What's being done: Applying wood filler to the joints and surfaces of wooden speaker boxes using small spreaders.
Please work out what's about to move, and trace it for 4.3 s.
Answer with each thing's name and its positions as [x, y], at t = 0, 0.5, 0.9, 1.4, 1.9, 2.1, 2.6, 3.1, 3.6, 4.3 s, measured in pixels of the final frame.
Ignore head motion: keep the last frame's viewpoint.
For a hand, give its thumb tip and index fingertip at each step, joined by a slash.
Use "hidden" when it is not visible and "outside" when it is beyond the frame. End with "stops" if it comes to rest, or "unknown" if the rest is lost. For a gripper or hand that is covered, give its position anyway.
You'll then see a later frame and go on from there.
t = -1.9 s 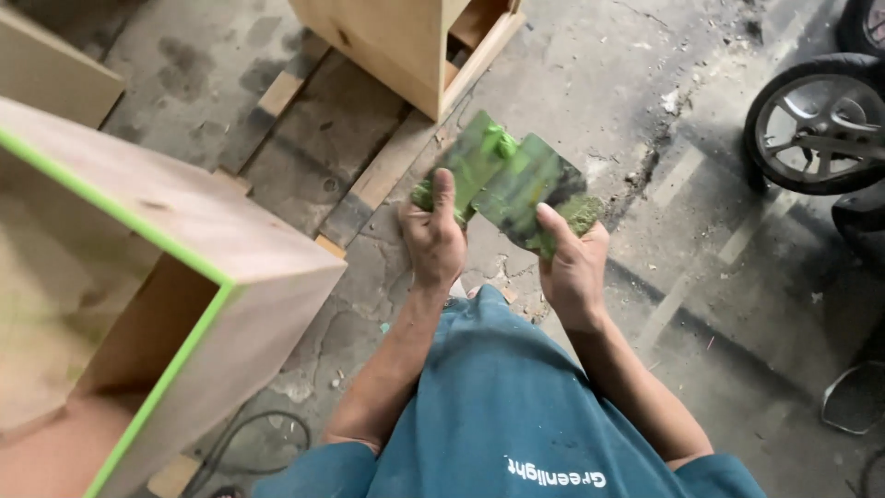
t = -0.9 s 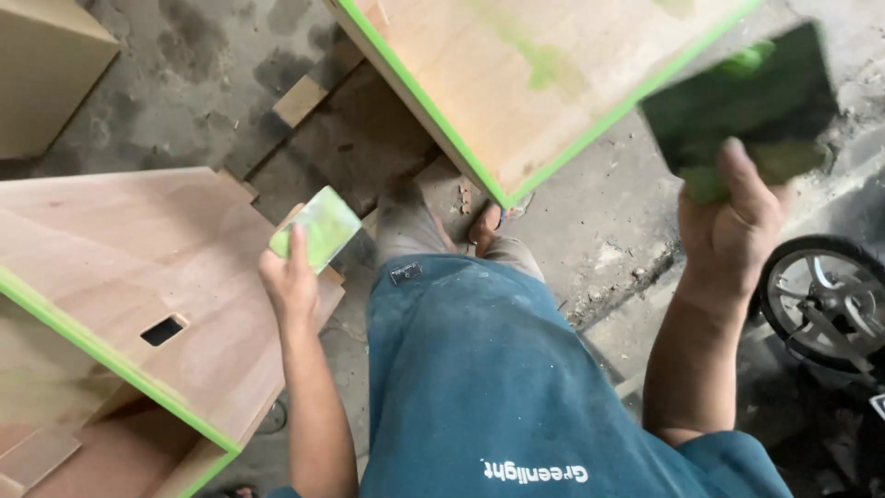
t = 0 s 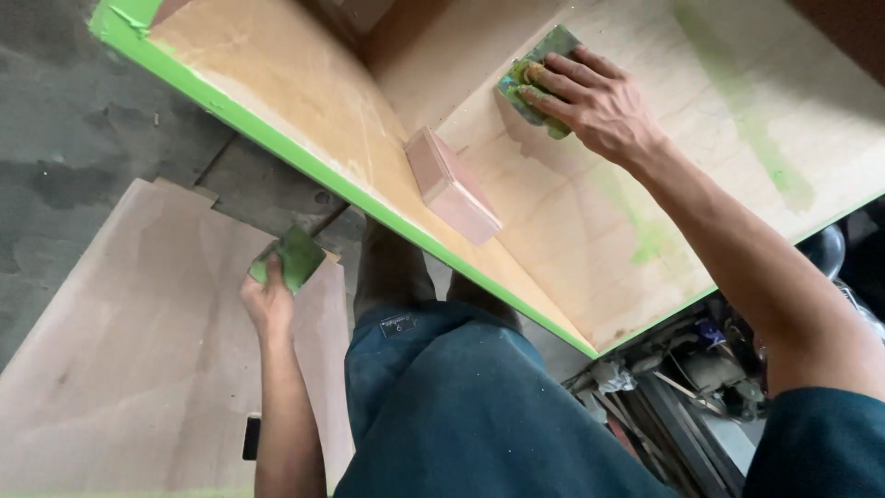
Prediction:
narrow green-stained metal spreader: [292, 259] [304, 267] [306, 270] [306, 277] [304, 270] [302, 269] [295, 278] [306, 276] [301, 267] [288, 274]
wide green-stained metal spreader: [542, 79] [552, 94] [514, 95] [571, 66] [550, 61] [538, 104] outside outside outside outside
left hand: [272, 255]/[278, 250] [287, 266]/[298, 267] [290, 267]/[295, 262] [288, 275]/[294, 271] [287, 271]/[295, 268] [286, 268]/[296, 266] [277, 280]/[289, 278] [288, 277]/[297, 278] [282, 267]/[294, 271] [270, 274]/[277, 269]
right hand: [553, 109]/[522, 87] [575, 107]/[531, 91] [544, 94]/[504, 95] [600, 93]/[550, 71] [596, 78]/[543, 62] [571, 98]/[527, 103] [709, 3]/outside outside outside outside

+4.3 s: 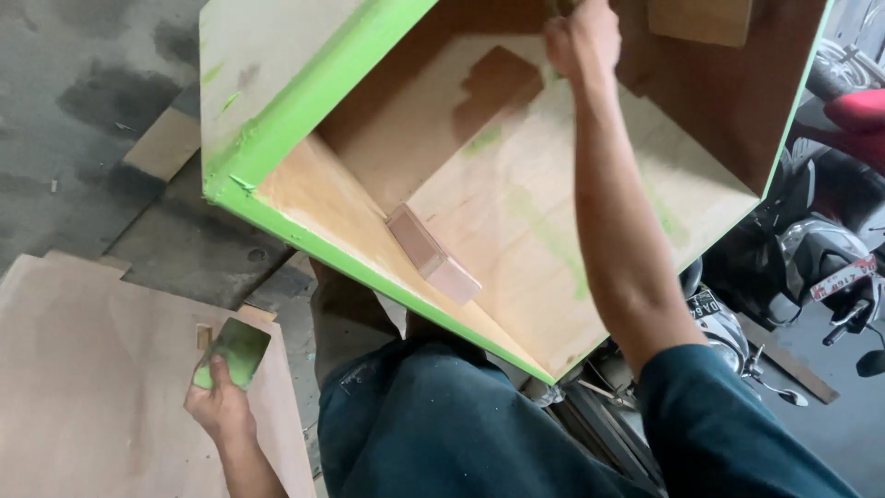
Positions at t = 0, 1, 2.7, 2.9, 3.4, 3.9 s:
narrow green-stained metal spreader: [235, 354] [597, 349] hidden hidden hidden hidden
wide green-stained metal spreader: [560, 7] [736, 392] hidden hidden hidden [651, 66]
left hand: [215, 358]/[221, 351] [566, 323]/[582, 301] unknown
right hand: [561, 27]/[571, 28] [714, 391]/[772, 403] unknown

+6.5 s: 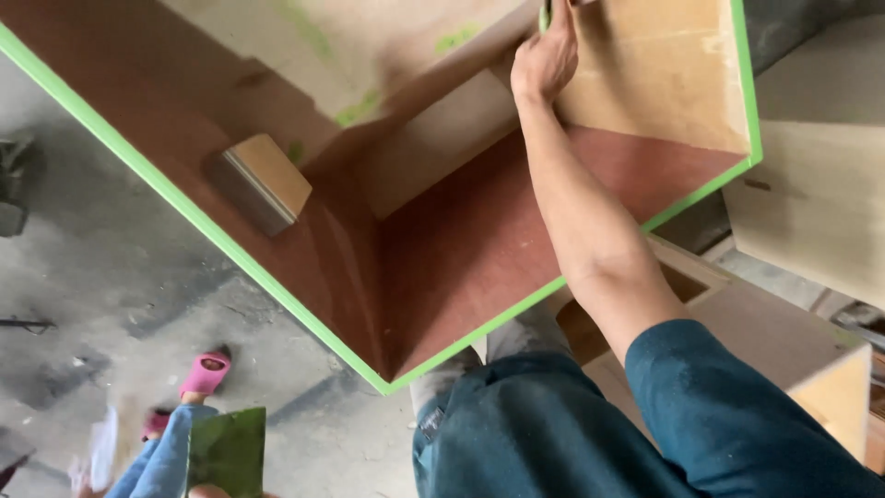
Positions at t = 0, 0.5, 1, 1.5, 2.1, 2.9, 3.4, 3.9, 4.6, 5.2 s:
narrow green-stained metal spreader: hidden hidden outside [305, 481] [733, 329] outside outside outside hidden hidden
wide green-stained metal spreader: [545, 15] [573, 19] [516, 47] [593, 161] [881, 357] outside outside outside hidden hidden
right hand: [547, 43]/outside [568, 14]/[570, 19] [528, 64]/[516, 56] [615, 167]/[629, 140] [841, 382]/outside outside outside outside unknown

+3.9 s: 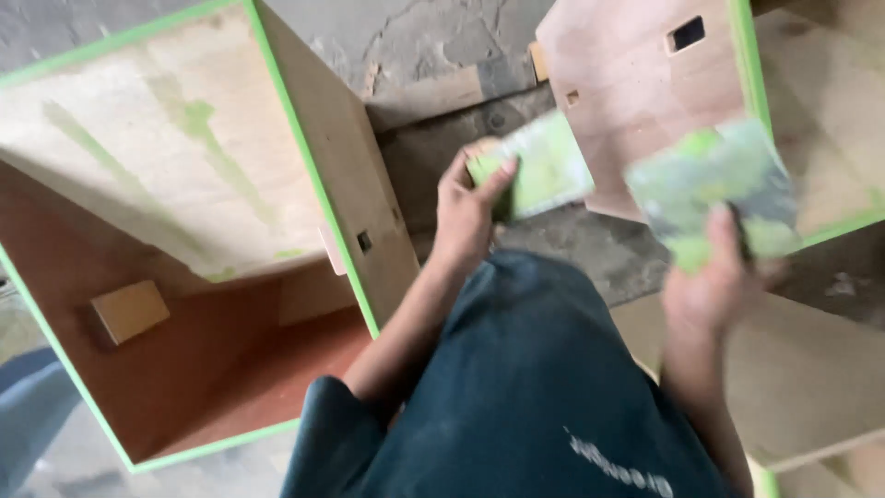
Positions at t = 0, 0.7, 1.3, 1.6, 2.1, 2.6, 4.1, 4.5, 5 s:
narrow green-stained metal spreader: [534, 167] outside outside outside outside hidden hidden hidden hidden
wide green-stained metal spreader: [715, 192] outside outside outside outside hidden hidden hidden hidden
left hand: [518, 164]/[503, 147] outside outside outside outside unknown
right hand: [729, 206]/[774, 216] outside outside outside outside unknown

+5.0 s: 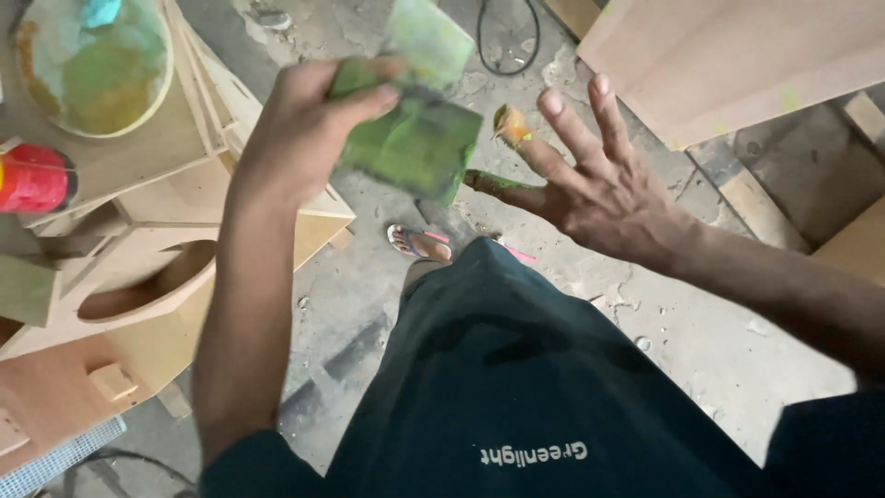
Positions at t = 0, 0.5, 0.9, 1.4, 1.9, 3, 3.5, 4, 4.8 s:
narrow green-stained metal spreader: [407, 136] [429, 146] [419, 158] [452, 180] [457, 176] [490, 174] [515, 185] [516, 187] [460, 190]
wide green-stained metal spreader: [426, 46] [464, 78] [452, 113] [509, 168] [494, 100] [470, 84] [496, 100] [478, 111] [425, 71]
left hand: [394, 95]/[408, 71] [444, 107]/[438, 120] [427, 125]/[397, 139] [476, 173]/[442, 177] [452, 184]/[453, 145] [461, 146]/[449, 105] [480, 160]/[469, 124] [478, 177]/[463, 143] [428, 164]/[398, 108]
right hand: [562, 139]/[464, 179] [519, 181]/[452, 162] [514, 197]/[445, 202] [504, 238]/[427, 238] [514, 301]/[476, 257] [679, 174]/[534, 117] [678, 184]/[557, 114] [657, 217]/[555, 101] [706, 183]/[577, 182]

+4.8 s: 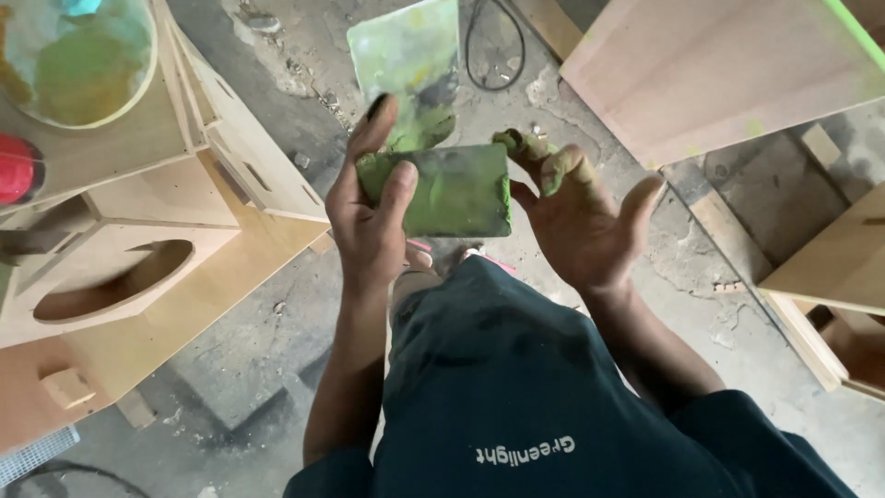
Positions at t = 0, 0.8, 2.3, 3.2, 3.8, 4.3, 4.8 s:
narrow green-stained metal spreader: [438, 190] [473, 226] [430, 195] [448, 217] [451, 207] [411, 141] [368, 217]
wide green-stained metal spreader: [408, 72] [471, 94] [411, 84] [446, 106] [501, 122] [490, 187] hidden
left hand: [408, 163]/[380, 106] [450, 200]/[436, 131] [402, 166]/[384, 105] [433, 191]/[422, 132] [424, 182]/[425, 142] [378, 149]/[381, 147] [357, 217]/[350, 214]
right hand: [668, 191]/[550, 186] [619, 214]/[518, 238] [545, 329]/[487, 266] [526, 303]/[464, 291] [489, 146]/[496, 140] [490, 184]/[500, 165] [568, 227]/[572, 219]

